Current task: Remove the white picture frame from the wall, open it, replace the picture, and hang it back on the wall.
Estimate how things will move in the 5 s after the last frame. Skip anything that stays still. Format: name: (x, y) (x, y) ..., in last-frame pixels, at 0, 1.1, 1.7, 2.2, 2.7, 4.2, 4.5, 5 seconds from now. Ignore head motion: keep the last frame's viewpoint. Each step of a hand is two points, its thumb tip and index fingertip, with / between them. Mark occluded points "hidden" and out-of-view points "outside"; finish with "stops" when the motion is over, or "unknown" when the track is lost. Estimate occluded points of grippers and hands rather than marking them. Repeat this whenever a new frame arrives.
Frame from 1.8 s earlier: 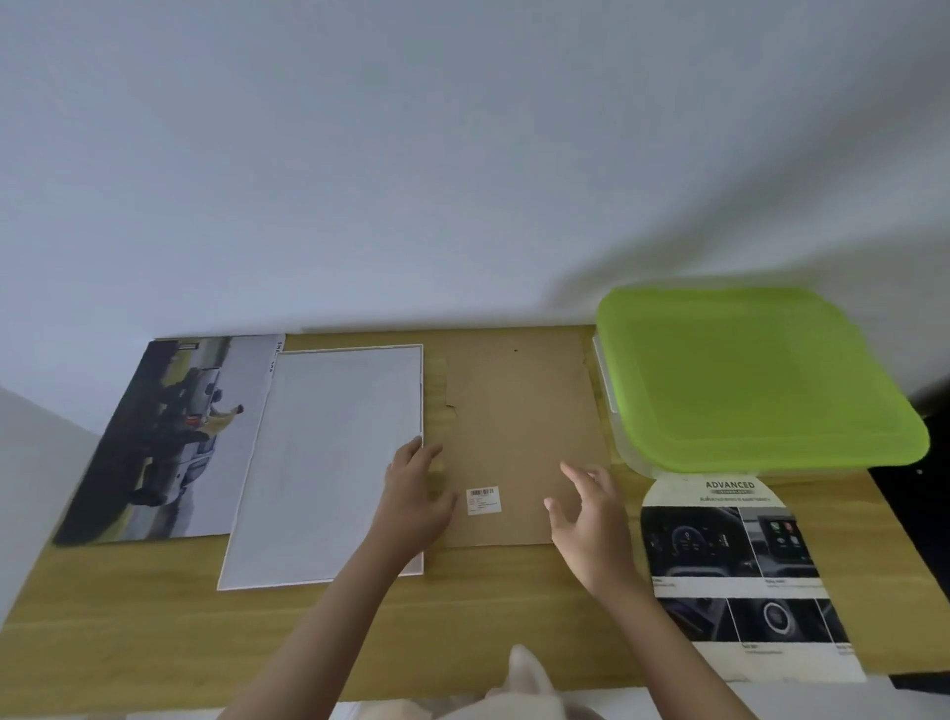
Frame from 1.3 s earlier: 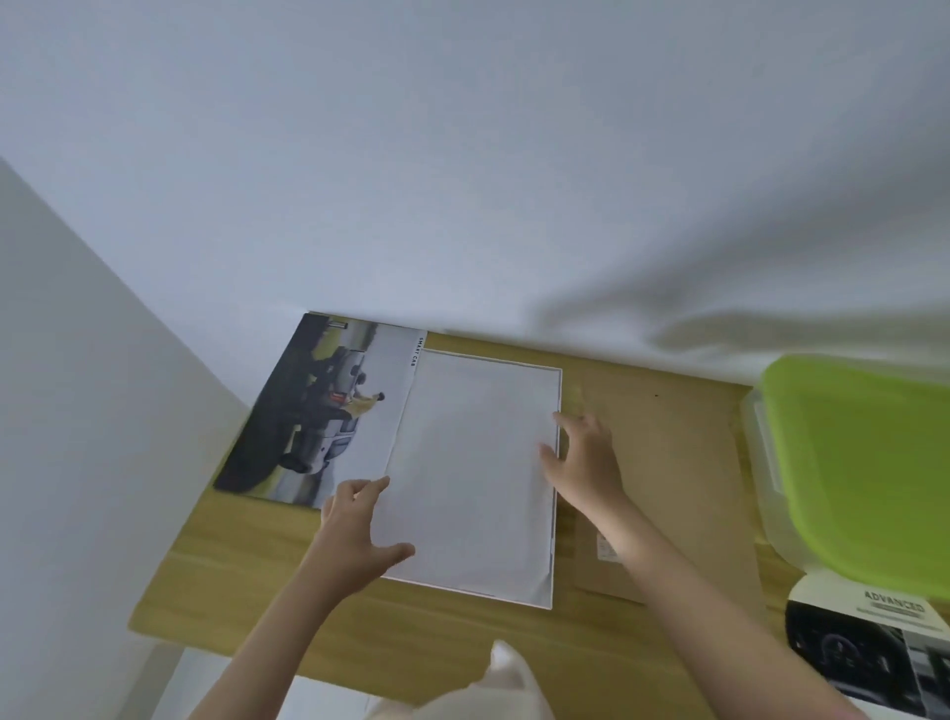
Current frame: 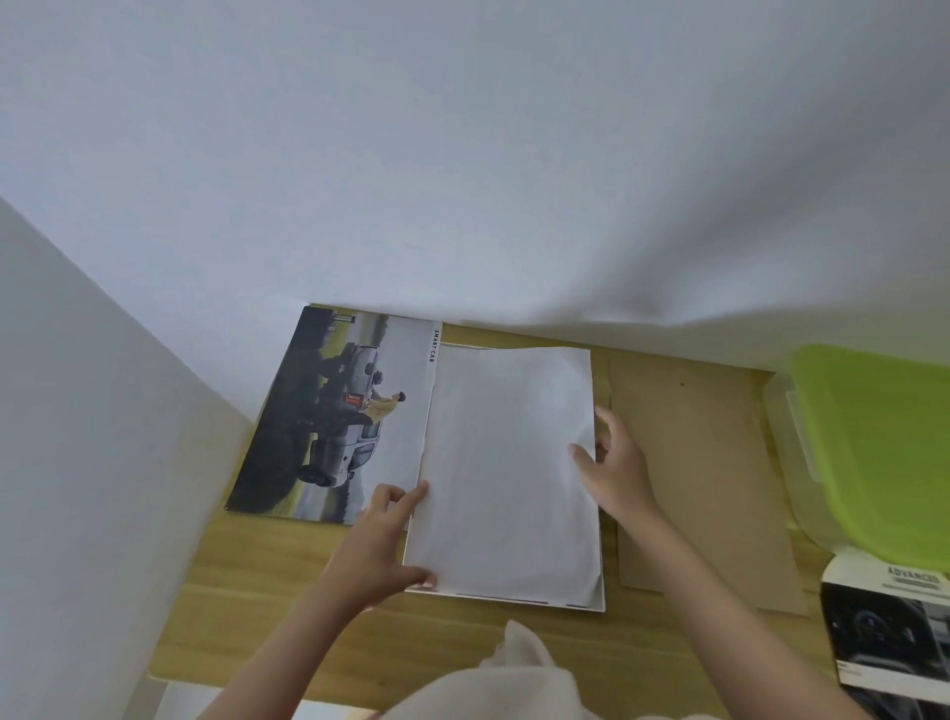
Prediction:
large white paper sheet: (508, 469) (572, 535) (876, 715) outside (923, 666) (870, 572) stops
left hand: (441, 577)/(423, 476) (441, 526)/(474, 484) (741, 653)/(749, 617) (854, 647)/(826, 589) (848, 640)/(816, 559) (454, 519)/(427, 475) (298, 490)/(269, 458) (276, 479)/(252, 432)
right hand: (571, 447)/(587, 409) (709, 496)/(754, 460) outside outside outside (592, 508)/(604, 478) (446, 447)/(458, 421) (421, 357)/(437, 340)

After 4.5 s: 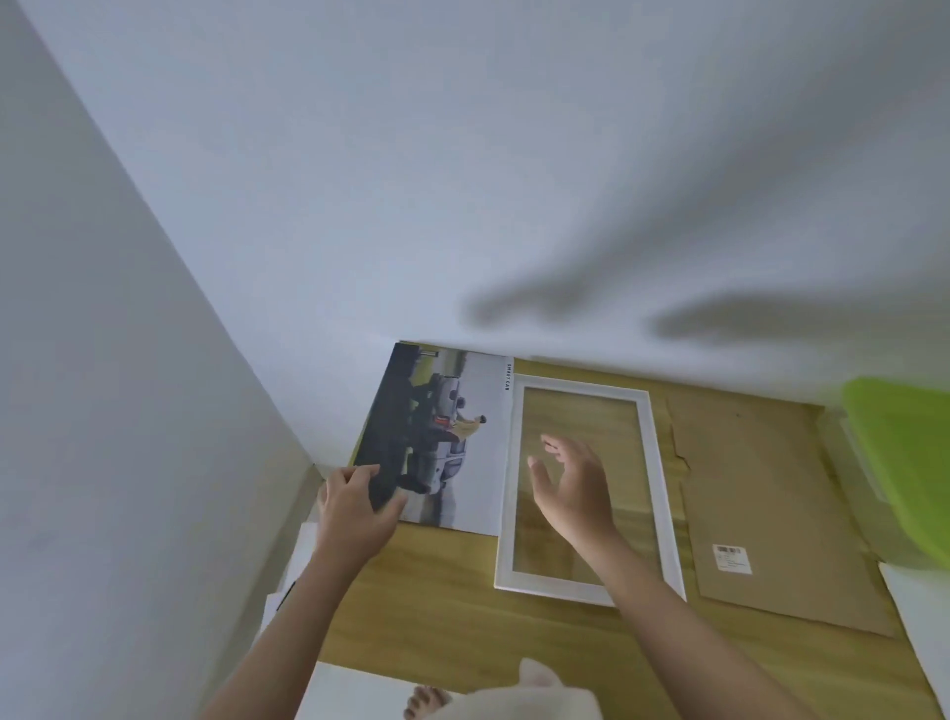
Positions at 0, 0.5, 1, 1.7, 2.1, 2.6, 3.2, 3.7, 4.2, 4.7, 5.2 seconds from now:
large car picture: (438, 435) (436, 437) (436, 441) (428, 434) (428, 419) (545, 462) (597, 490) (591, 485) (590, 477) stops
left hand: (404, 494)/(377, 467) (378, 488)/(356, 448) (371, 495)/(356, 450) (370, 490)/(354, 450) (364, 477)/(352, 444) (461, 507)/(460, 484) (528, 548)/(515, 519) (496, 548)/(509, 520) (516, 521)/(513, 492) (720, 571)/(693, 537) (728, 590)/(699, 541)
right hand: (533, 459)/(540, 437) (500, 386)/(511, 373) (475, 385)/(512, 367) (476, 374)/(487, 360) (468, 355)/(488, 328) (584, 389)/(610, 360) (634, 432)/(648, 404) (622, 428)/(640, 402) (647, 441)/(660, 418) (836, 584)/(862, 564) (835, 601)/(855, 565)

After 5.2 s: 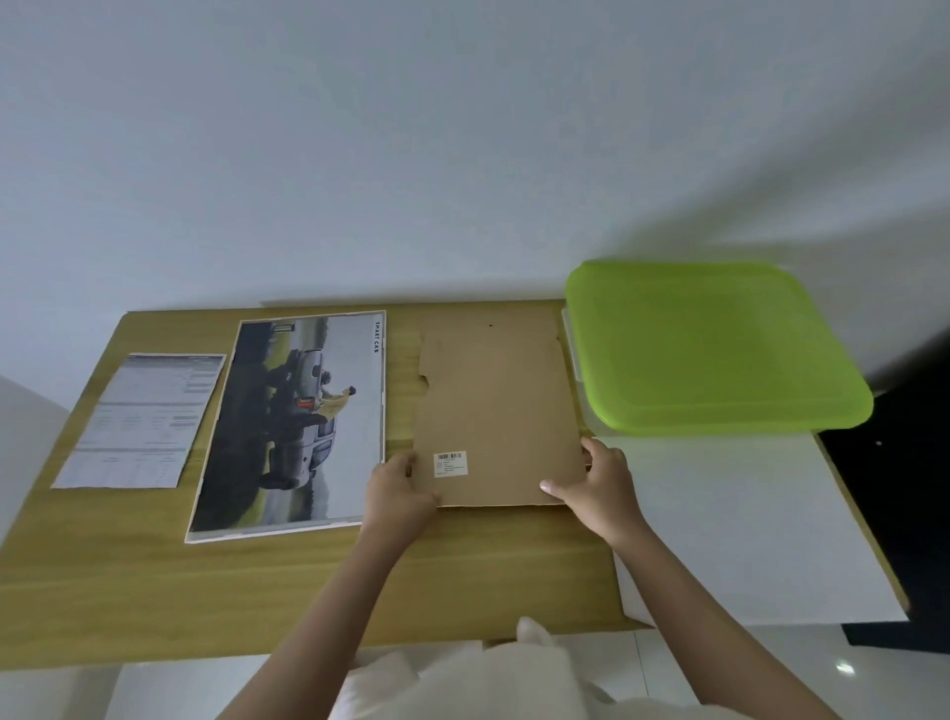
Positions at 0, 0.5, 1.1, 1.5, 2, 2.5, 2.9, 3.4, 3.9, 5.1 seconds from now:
large brown backing board: (496, 404) (391, 415) (295, 418) (299, 419) (302, 420) (310, 419) (318, 417) (304, 368) (272, 293) hidden
large white picture frame: (297, 423) (297, 423) (297, 423) (297, 423) (297, 423) (283, 420) (293, 411) (257, 360) (167, 289) (227, 231)
large car picture: (297, 422) (297, 422) hidden hidden hidden hidden hidden hidden hidden (248, 229)
left hand: (436, 496)/(421, 456) (308, 513)/(289, 463) (205, 520)/(193, 476) (203, 525)/(197, 482) (209, 520)/(207, 484) (233, 448)/(221, 418) (228, 431)/(229, 392) (166, 431)/(169, 375) (179, 418)/(157, 359) (126, 301)/(97, 243)
right hand: (540, 482)/(574, 444) (431, 495)/(475, 432) (326, 491)/(369, 434) (347, 502)/(367, 447) (348, 506)/(365, 444) (346, 425)/(361, 385) (332, 388)/(368, 350) (326, 338)/(365, 296) (200, 297)/(239, 205) (382, 178)/(379, 92)

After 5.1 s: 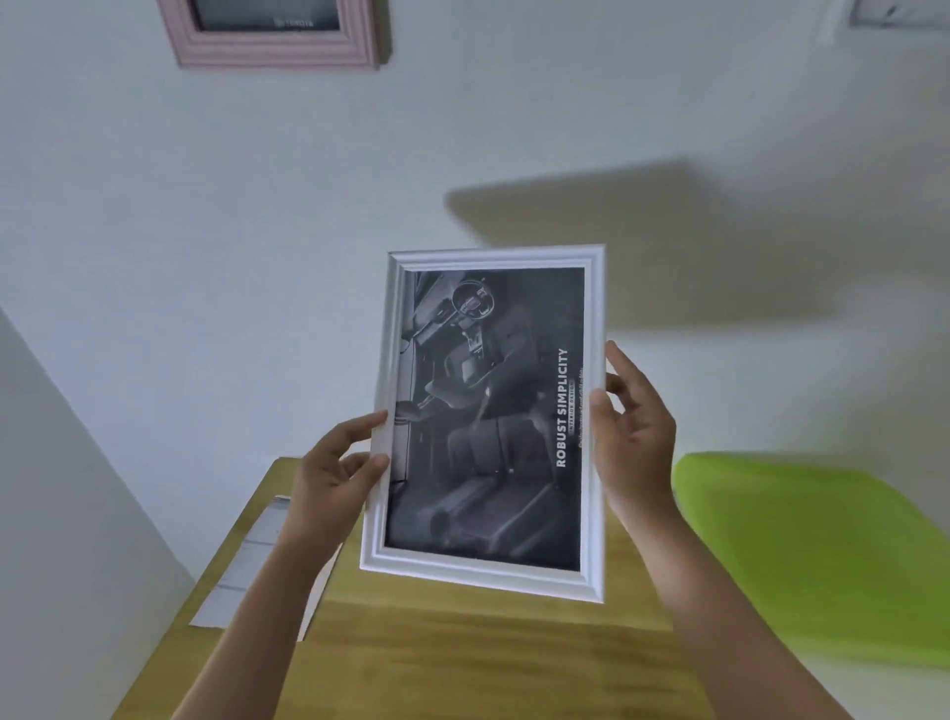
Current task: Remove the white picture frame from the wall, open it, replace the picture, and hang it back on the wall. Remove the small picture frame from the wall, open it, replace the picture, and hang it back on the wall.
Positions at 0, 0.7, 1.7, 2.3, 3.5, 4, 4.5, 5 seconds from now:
large white picture frame: (490, 420) (582, 81) (583, 87) (579, 77) (577, 92) stops
large car picture: (490, 417) (581, 84) (582, 89) (577, 79) (575, 93) stops
small white picture frame: (891, 18) (891, 18) (891, 18) (891, 18) (891, 18) outside outside (797, 352)
truck picture with specification back: hidden outside outside outside outside outside outside (757, 349)
left hand: (385, 460)/(389, 418) (470, 131)/(458, 47) (479, 151)/(465, 82) (473, 165)/(465, 94) (841, 75)/outside (865, 35)/outside (829, 106)/outside (676, 362)/(669, 306)
right hand: (597, 393)/(608, 345) (721, 53)/outside (703, 70)/(728, 10) (661, 135)/(701, 72) outside outside outside (790, 355)/(841, 293)

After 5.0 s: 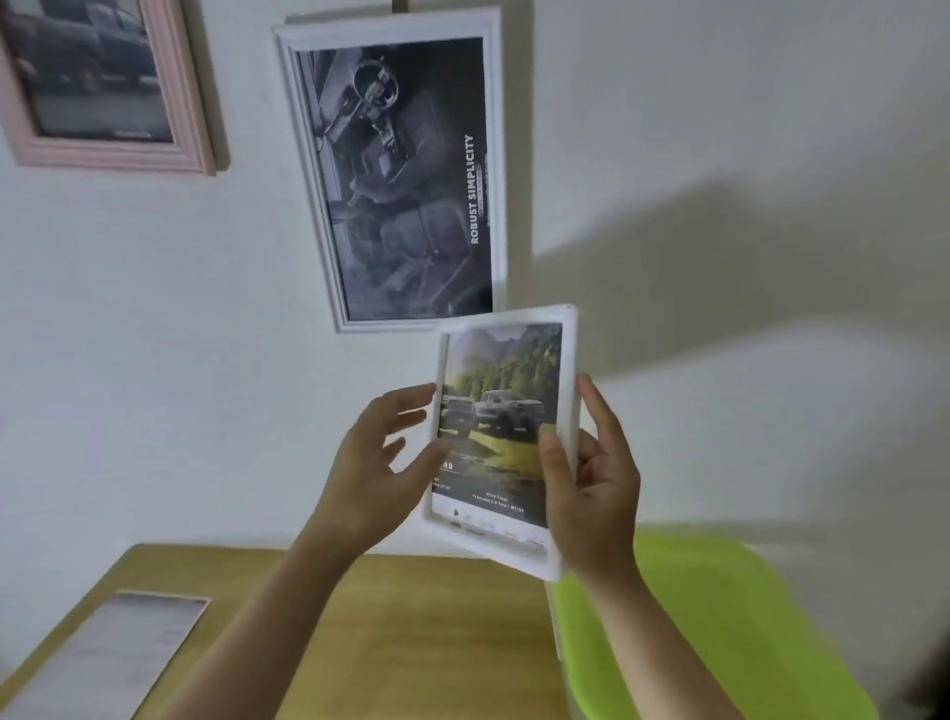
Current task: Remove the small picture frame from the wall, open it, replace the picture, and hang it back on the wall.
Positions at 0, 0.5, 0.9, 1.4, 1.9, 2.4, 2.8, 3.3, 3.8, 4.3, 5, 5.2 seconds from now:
small white picture frame: (500, 435) (406, 584) (338, 611) (318, 687) outside outside outside outside outside outside outside outside
small taped backing board: hidden hidden (349, 609) (327, 687) outside outside outside outside outside outside (441, 719) outside
truck picture with specification back: (497, 430) hidden hidden hidden hidden hidden hidden hidden hidden hidden outside outside
left hand: (449, 441)/(442, 388) (419, 490)/(422, 447) (309, 507)/(321, 472) (261, 697)/(263, 634) outside outside outside outside outside outside outside outside
right hand: (545, 434)/(578, 379) (395, 588)/(423, 519) (396, 617)/(418, 556) (365, 695)/(402, 628) outside/(361, 699) outside/(356, 680) outside/(367, 663) outside/(368, 647) outside/(357, 658) outside outside outside

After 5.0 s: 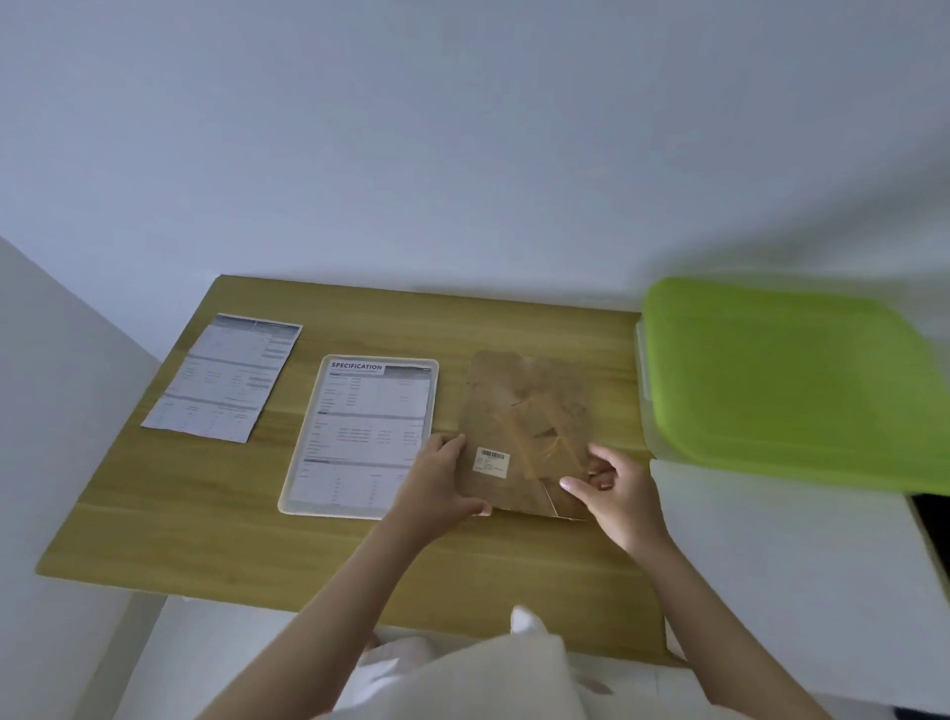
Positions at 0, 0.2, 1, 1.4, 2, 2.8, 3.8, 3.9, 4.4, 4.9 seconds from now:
truck picture with specification back: (362, 435) (362, 435) (362, 435) (362, 435) (373, 433) (585, 528) (689, 546) (690, 545) (728, 540) (728, 540)
left hand: (495, 508)/(460, 429) (498, 513)/(462, 438) (358, 486)/(321, 435) (328, 499)/(309, 434) (325, 502)/(311, 437) (514, 584)/(521, 523) (671, 606)/(662, 549) (673, 607)/(662, 550) (520, 548)/(506, 503) (212, 416)/(204, 393)
right hand: (563, 480)/(587, 444) (560, 490)/(584, 450) (431, 409)/(447, 377) (399, 404)/(429, 370) (396, 405)/(414, 363) (632, 508)/(653, 485) (761, 540)/(774, 528) (760, 540)/(776, 525) (620, 493)/(632, 474) (313, 365)/(332, 342)

